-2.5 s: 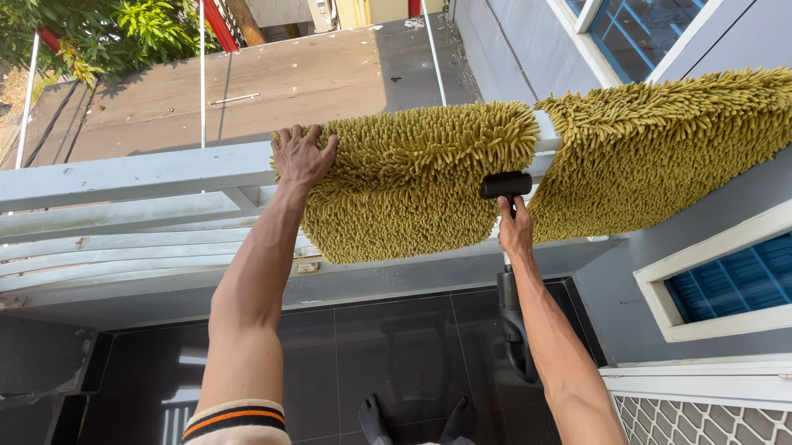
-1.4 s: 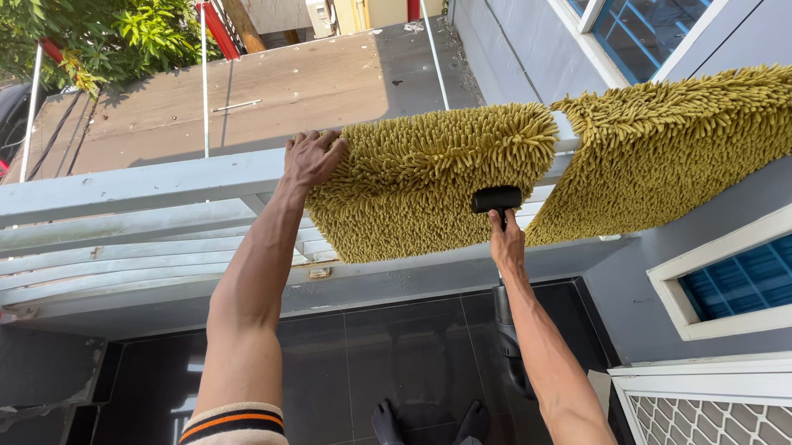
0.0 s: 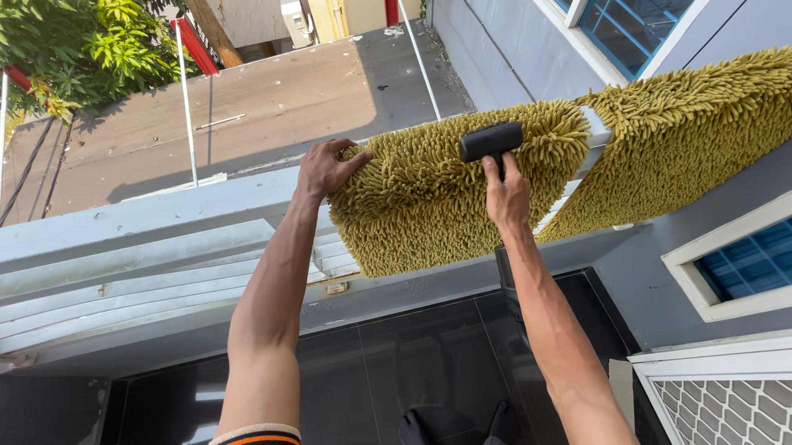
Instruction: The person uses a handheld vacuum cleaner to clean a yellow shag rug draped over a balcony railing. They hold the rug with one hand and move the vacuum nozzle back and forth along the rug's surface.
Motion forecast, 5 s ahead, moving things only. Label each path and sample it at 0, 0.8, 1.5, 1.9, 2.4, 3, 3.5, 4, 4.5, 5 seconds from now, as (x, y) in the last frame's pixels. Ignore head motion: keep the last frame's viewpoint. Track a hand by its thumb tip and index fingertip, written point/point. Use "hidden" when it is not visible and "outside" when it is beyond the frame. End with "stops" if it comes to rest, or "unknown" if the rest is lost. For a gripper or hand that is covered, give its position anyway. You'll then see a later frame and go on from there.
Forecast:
black handheld vacuum cleaner: (504, 253) (481, 283) (471, 292) (469, 274) (454, 295) (428, 276) (433, 328) (399, 306) (379, 304) (385, 329)
left hand: (371, 158)/(353, 147) (369, 157)/(354, 151) (346, 153)/(339, 162) (346, 157)/(335, 149) (348, 157)/(339, 148) (352, 160)/(344, 156) (346, 160)/(343, 164) (338, 161)/(335, 161) (331, 162)/(337, 160) (339, 161)/(337, 164)
right hand: (490, 158)/(492, 153) (476, 205)/(480, 194) (453, 215)/(461, 203) (455, 201)/(456, 185) (435, 219)/(449, 204) (414, 182)/(428, 171) (402, 243)/(414, 232) (376, 215)/(388, 208) (358, 220)/(374, 208) (357, 243)/(371, 237)

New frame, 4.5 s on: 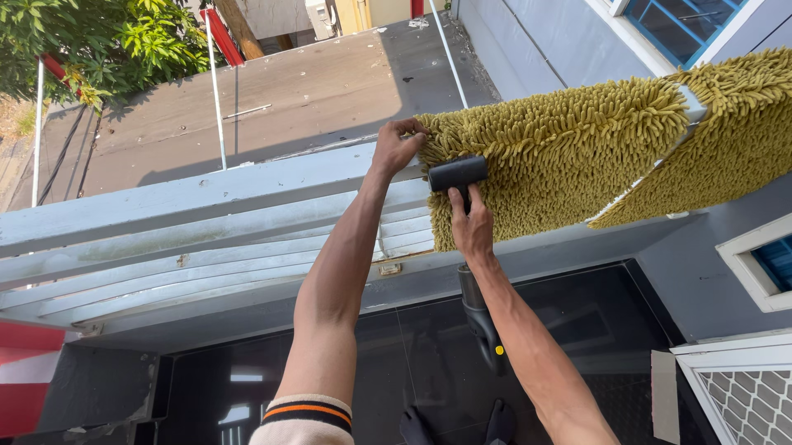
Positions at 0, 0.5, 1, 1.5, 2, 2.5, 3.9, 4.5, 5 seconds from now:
black handheld vacuum cleaner: (469, 273) (464, 301) (467, 266) (485, 298) (615, 203) (630, 202) (483, 238) (474, 281) (471, 255)
left hand: (421, 137)/(424, 135) (432, 135)/(426, 139) (430, 136)/(426, 138) (424, 132)/(424, 132) (414, 125)/(400, 115) (412, 129)/(408, 114) (420, 117)/(415, 108) (418, 111)/(424, 101) (416, 111)/(420, 95)
right hand: (453, 191)/(460, 182) (439, 216)/(447, 213) (451, 174)/(461, 164) (462, 215)/(466, 211) (670, 125)/(691, 119) (670, 124)/(683, 118) (461, 150)/(461, 144) (450, 201)/(458, 193) (442, 155)/(446, 156)

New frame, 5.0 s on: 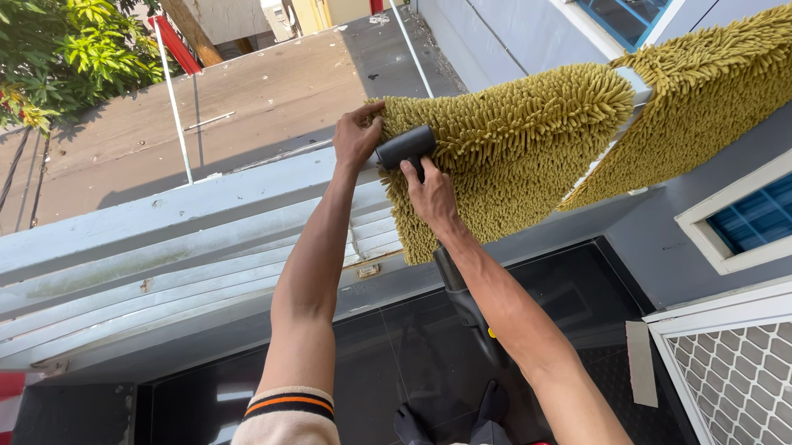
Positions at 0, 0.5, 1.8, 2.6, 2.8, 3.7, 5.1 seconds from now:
black handheld vacuum cleaner: (444, 257) (472, 276) (503, 240) (519, 234) (519, 239) (537, 236) (557, 228)
left hand: (377, 117)/(380, 101) (376, 123)/(382, 113) (422, 147)/(412, 125) (448, 136)/(447, 121) (450, 146)/(461, 107) (486, 120)/(470, 122) (500, 141)/(487, 101)
right hand: (405, 161)/(411, 161) (447, 195)/(449, 193) (485, 140)/(484, 148) (509, 139)/(504, 145) (507, 144)/(504, 150) (523, 151)/(520, 147) (559, 139)/(549, 141)

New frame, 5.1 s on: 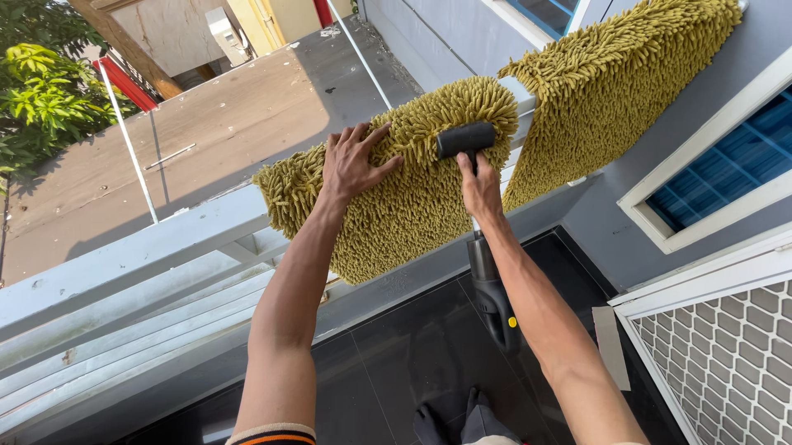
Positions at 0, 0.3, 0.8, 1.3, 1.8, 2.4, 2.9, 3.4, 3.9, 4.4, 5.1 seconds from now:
black handheld vacuum cleaner: (479, 244) (490, 222) (518, 242) (515, 202) (512, 210) (509, 208) (520, 243) (525, 214) (528, 221) (541, 228) (510, 208)
left hand: (402, 166)/(387, 125) (396, 164)/(382, 128) (360, 138)/(339, 131) (364, 144)/(346, 140) (395, 168)/(372, 132) (396, 169)/(374, 132) (391, 164)/(380, 127) (420, 139)/(423, 123) (425, 137)/(418, 115) (426, 141)/(415, 118) (304, 172)/(263, 168)
right hand: (464, 155)/(461, 155) (464, 125)/(463, 135) (484, 161)/(483, 163) (506, 123)/(506, 117) (504, 134)/(508, 124) (469, 122)/(470, 127) (492, 160)/(486, 164) (491, 128)/(488, 128) (508, 143)/(499, 145) (500, 151)/(497, 154) (496, 128)/(493, 122)

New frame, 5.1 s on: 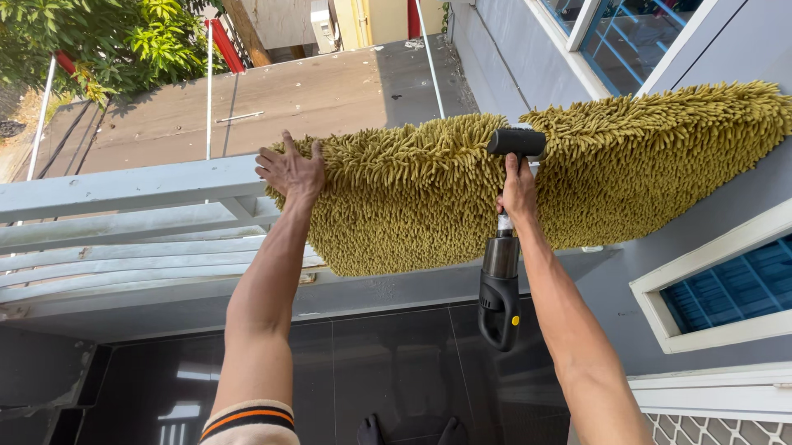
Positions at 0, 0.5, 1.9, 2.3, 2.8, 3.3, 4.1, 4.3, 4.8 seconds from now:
black handheld vacuum cleaner: (504, 240) (505, 261) (490, 240) (474, 268) (460, 237) (446, 275) (418, 258) (420, 282) (411, 243)
left hand: (319, 145)/(283, 131) (317, 158)/(290, 147) (371, 138)/(372, 122) (364, 141)/(370, 122) (373, 137)/(372, 135) (342, 150)/(376, 139) (340, 167)/(347, 140) (330, 152)/(348, 139) (337, 164)/(336, 143)
right hand: (511, 155)/(514, 151) (510, 183)/(516, 174) (488, 147)/(485, 155) (469, 187)/(470, 189) (451, 150)/(458, 151) (438, 191)/(447, 188) (417, 175)/(431, 171) (414, 198)/(421, 200) (397, 150)/(407, 156)

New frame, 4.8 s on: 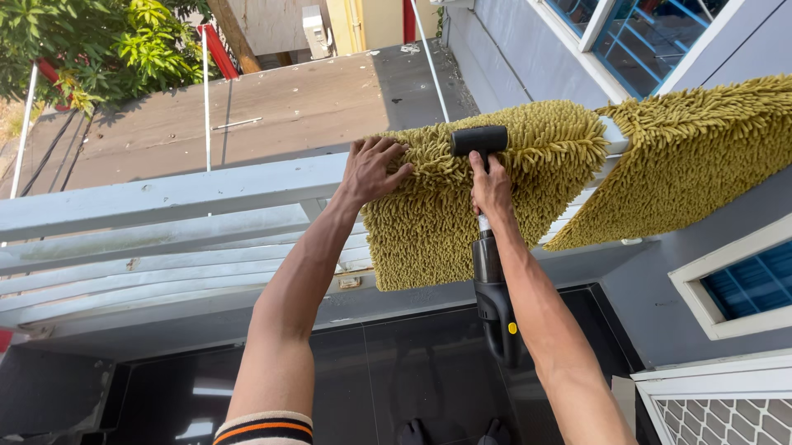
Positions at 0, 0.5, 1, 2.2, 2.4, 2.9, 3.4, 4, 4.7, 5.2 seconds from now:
black handheld vacuum cleaner: (485, 244) (484, 297) (476, 273) (437, 316) (431, 275) (426, 285) (423, 321) (412, 307) (400, 286) (400, 352)
left hand: (412, 169)/(406, 148) (406, 178)/(400, 151) (405, 177)/(396, 151) (399, 163)/(394, 148) (391, 162)/(389, 163) (385, 161)/(393, 148) (387, 160)/(385, 148) (377, 148)/(384, 145) (367, 154)/(381, 141) (366, 152)/(382, 140)
right hand: (475, 153)/(474, 160) (460, 220)/(460, 219) (454, 187)/(456, 183) (428, 227)/(437, 225) (430, 188)/(440, 185) (417, 197)/(429, 195) (404, 236)/(412, 243) (394, 223)/(403, 227) (387, 197)/(396, 204) (373, 268)/(381, 274)

